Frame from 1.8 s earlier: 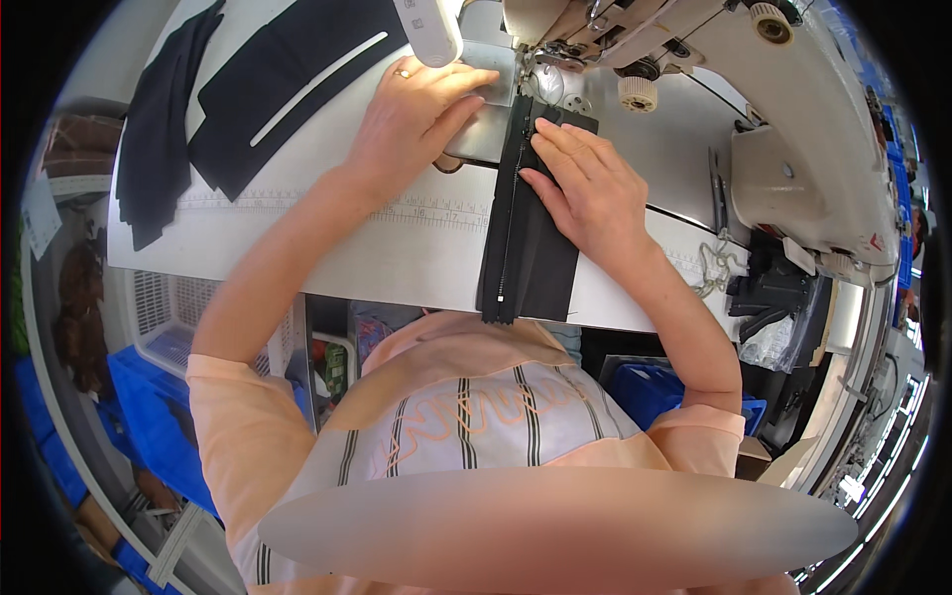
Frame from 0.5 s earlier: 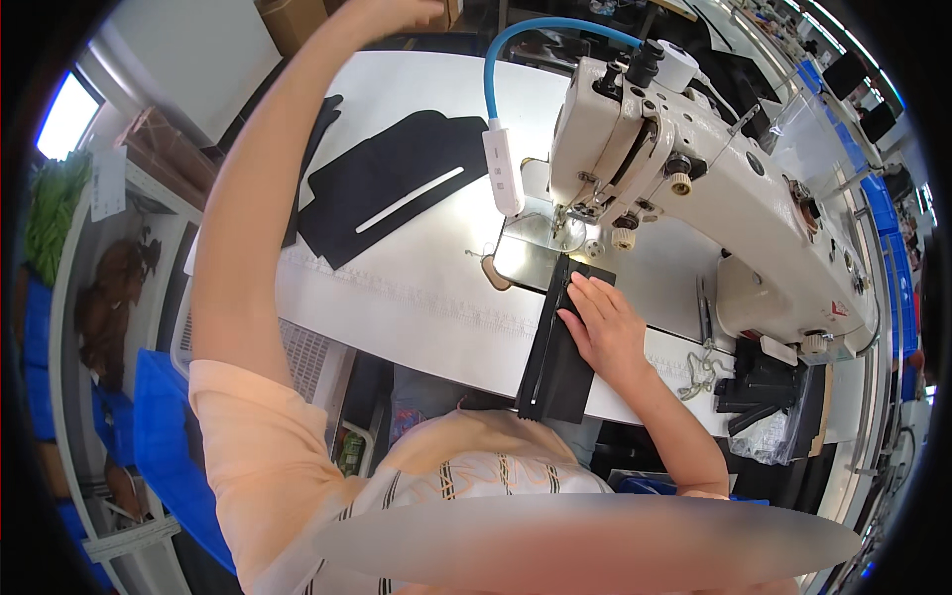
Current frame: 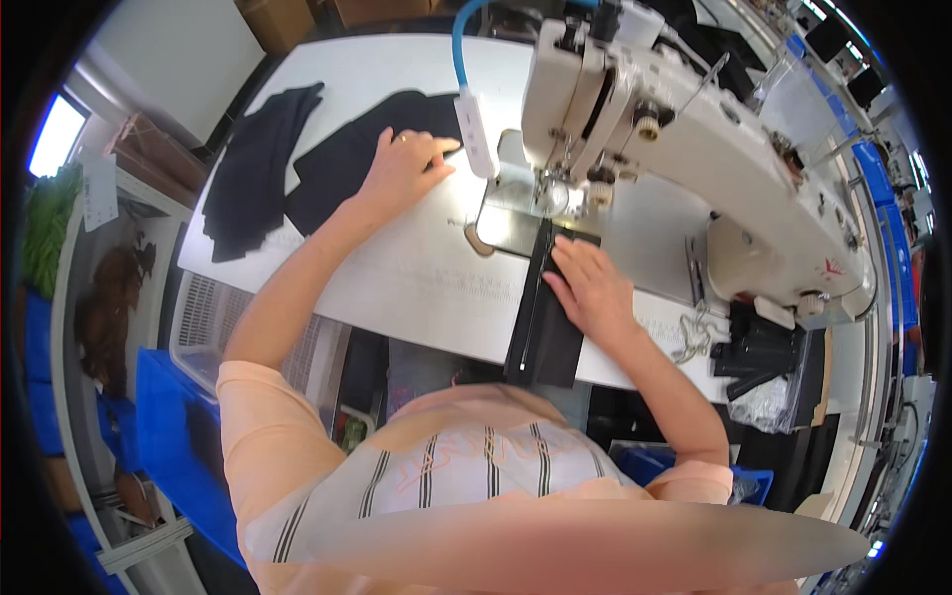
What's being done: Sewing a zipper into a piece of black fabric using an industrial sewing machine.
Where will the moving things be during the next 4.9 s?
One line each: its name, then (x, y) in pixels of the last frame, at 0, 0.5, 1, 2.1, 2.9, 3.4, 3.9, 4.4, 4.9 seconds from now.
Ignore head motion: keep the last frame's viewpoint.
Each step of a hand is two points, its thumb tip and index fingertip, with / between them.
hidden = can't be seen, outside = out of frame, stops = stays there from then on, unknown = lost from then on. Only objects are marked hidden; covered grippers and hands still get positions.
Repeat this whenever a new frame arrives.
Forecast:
black fabric panel with slot: (354, 153) (354, 153) (354, 153) (354, 153) (354, 153) (354, 153) (375, 149) (376, 142) (381, 193)
left hand: (445, 171)/(451, 150) (530, 197)/(520, 174) (532, 174)/(515, 164) outside outside (389, 108)/(387, 105) (348, 219)/(336, 202) (332, 220)/(334, 195) (373, 290)/(381, 260)

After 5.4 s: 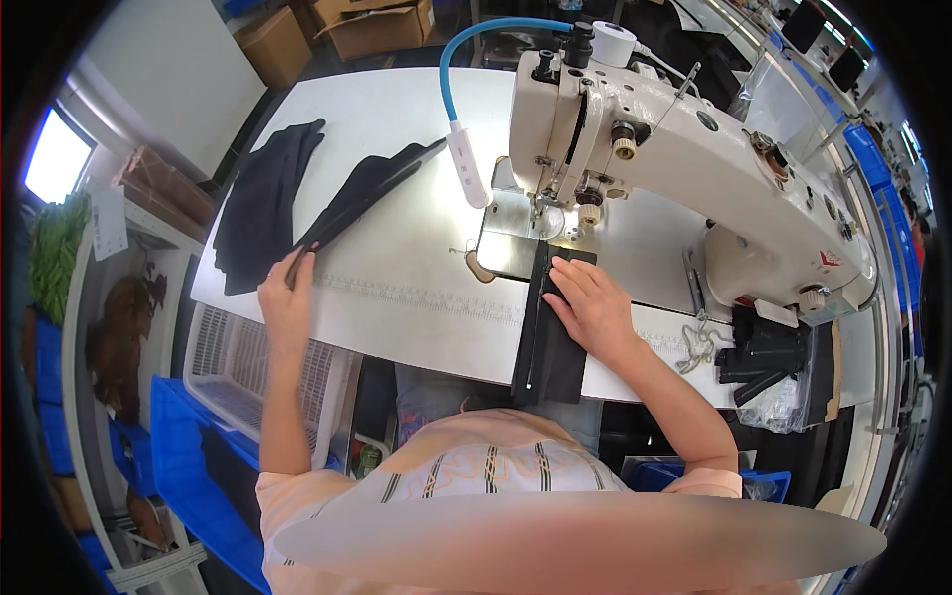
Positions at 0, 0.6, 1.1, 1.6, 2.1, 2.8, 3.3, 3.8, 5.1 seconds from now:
black fabric panel with slot: (361, 193) (349, 271) (343, 272) (331, 265) (335, 264) (344, 262) (351, 285) (360, 279) (459, 296)
black zipper with fabric strip: (550, 330) (549, 329) (551, 329) (550, 330) (552, 331) (549, 330) (551, 331) (553, 332) (590, 339)
left hand: (308, 259)/(305, 246) (373, 366)/(376, 329) (375, 366)/(382, 326) (346, 327)/(354, 295) unknown
right hand: (549, 298)/(556, 273) (551, 296)/(555, 272) (552, 296)/(556, 273) (552, 295)/(557, 271) (551, 299)/(556, 275) (549, 298)/(555, 272) (553, 299)/(557, 274) (555, 293)/(559, 270) (602, 307)/(605, 283)

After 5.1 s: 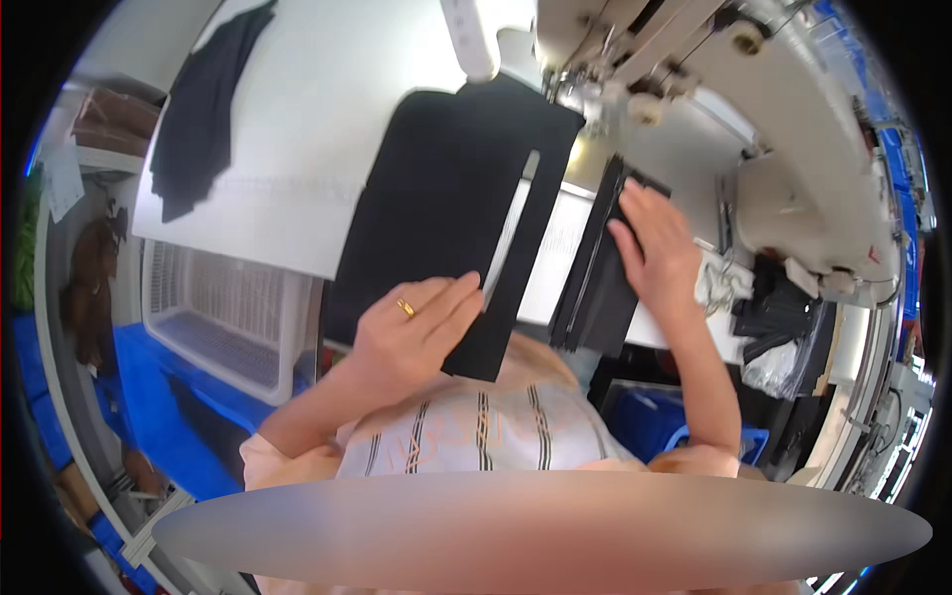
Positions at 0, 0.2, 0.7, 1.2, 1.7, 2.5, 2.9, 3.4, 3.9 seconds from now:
black fabric panel with slot: (446, 208) (461, 194) (460, 186) (473, 194) (469, 206) (468, 204) (466, 208) (459, 217) (457, 219)
black zipper with fabric strip: (601, 265) (599, 268) (596, 268) (589, 264) (571, 276) stops
left hand: (457, 331)/(469, 304) (479, 305)/(492, 280) (469, 312)/(495, 273) (487, 331)/(487, 272) (457, 329)/(493, 294) (453, 329)/(483, 302) stops
right hand: (618, 228)/(628, 201) (611, 230)/(623, 205) (610, 225)/(621, 200) (594, 218)/(605, 194) (566, 203)/(562, 175) (563, 203)/(553, 167) (569, 200)/(558, 165) (570, 194)/(561, 166) (576, 188)/(559, 157)

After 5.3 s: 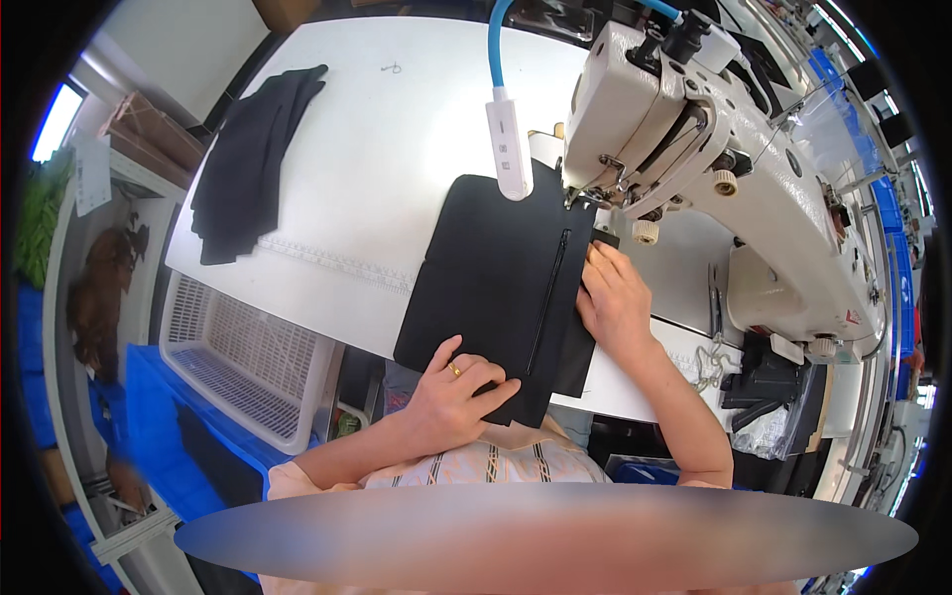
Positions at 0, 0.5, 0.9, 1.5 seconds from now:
black fabric panel with slot: (488, 286) (494, 284) (495, 287) (505, 277)
black zipper with fabric strip: (577, 345) (578, 338) (577, 338) (600, 319)
left hand: (485, 405)/(510, 385) (484, 401)/(515, 382) (485, 398)/(516, 381) (513, 389)/(528, 370)
right hand: (582, 286)/(577, 257) (582, 283)/(581, 259) (583, 280)/(582, 257) (607, 265)/(594, 239)

